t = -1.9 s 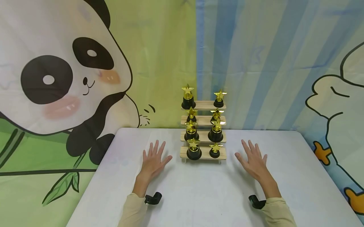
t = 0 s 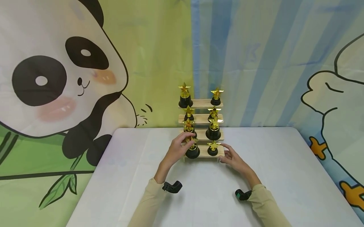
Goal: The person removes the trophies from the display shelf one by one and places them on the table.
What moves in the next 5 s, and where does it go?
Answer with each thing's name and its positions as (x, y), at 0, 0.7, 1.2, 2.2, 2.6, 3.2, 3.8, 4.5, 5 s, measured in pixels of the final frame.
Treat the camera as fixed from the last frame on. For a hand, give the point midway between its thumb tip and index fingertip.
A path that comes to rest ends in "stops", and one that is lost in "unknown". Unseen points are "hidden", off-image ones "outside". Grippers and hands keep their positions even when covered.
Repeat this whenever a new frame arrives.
large gold star trophy: (193, 149) (192, 151) (190, 161) (203, 171) (214, 172) (217, 175) stops
left hand: (194, 139) (193, 142) (193, 151) (208, 163) (219, 165) (223, 169) (226, 171) (224, 171) (210, 151)

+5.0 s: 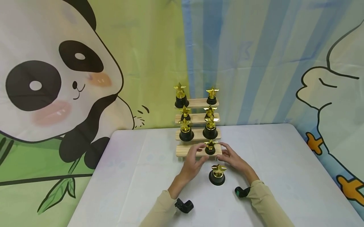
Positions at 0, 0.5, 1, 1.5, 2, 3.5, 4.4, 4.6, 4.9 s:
small gold star trophy: (210, 148) (211, 148) (210, 149) (202, 150) (198, 150) (195, 175) (197, 177) stops
left hand: (207, 151) (211, 143) (209, 144) (200, 146) (196, 146) (193, 172) (195, 174) stops

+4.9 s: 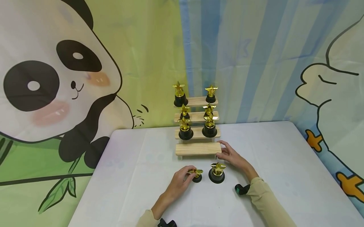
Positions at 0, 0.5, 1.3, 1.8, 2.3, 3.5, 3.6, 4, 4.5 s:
large gold star trophy: (185, 129) (185, 129) (185, 129) (185, 129) (186, 130) (184, 135) (184, 136) (182, 140) (176, 148)
left hand: (195, 174) (195, 173) (194, 172) (174, 131) (183, 120) (182, 126) (181, 128) (179, 132) (176, 140)

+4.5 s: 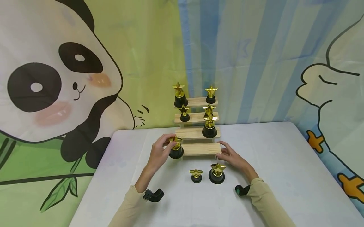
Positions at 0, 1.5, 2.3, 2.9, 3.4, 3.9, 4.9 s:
large gold star trophy: (176, 148) (176, 175) stops
left hand: (175, 140) (173, 168) (173, 171) (172, 171) (170, 140) (202, 117) (211, 118)

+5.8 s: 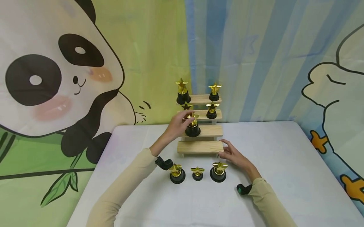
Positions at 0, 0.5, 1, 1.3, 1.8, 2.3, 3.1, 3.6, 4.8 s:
large gold star trophy: (193, 126) (180, 127) (171, 135) (162, 144) (156, 155) (153, 168) (154, 173) stops
left hand: (193, 116) (179, 116) (169, 126) (160, 135) (152, 146) (149, 162) (150, 169) (151, 169) (140, 142)

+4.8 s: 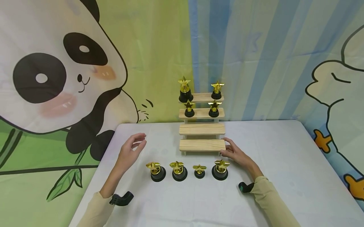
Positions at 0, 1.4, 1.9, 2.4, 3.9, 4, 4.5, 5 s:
small gold star trophy: (189, 110) (190, 110) (190, 111) (188, 112) (185, 129) (185, 131) (182, 143) (181, 152)
left hand: (143, 139) (187, 101) (189, 104) (188, 104) (183, 120) (184, 122) (181, 134) (180, 145)

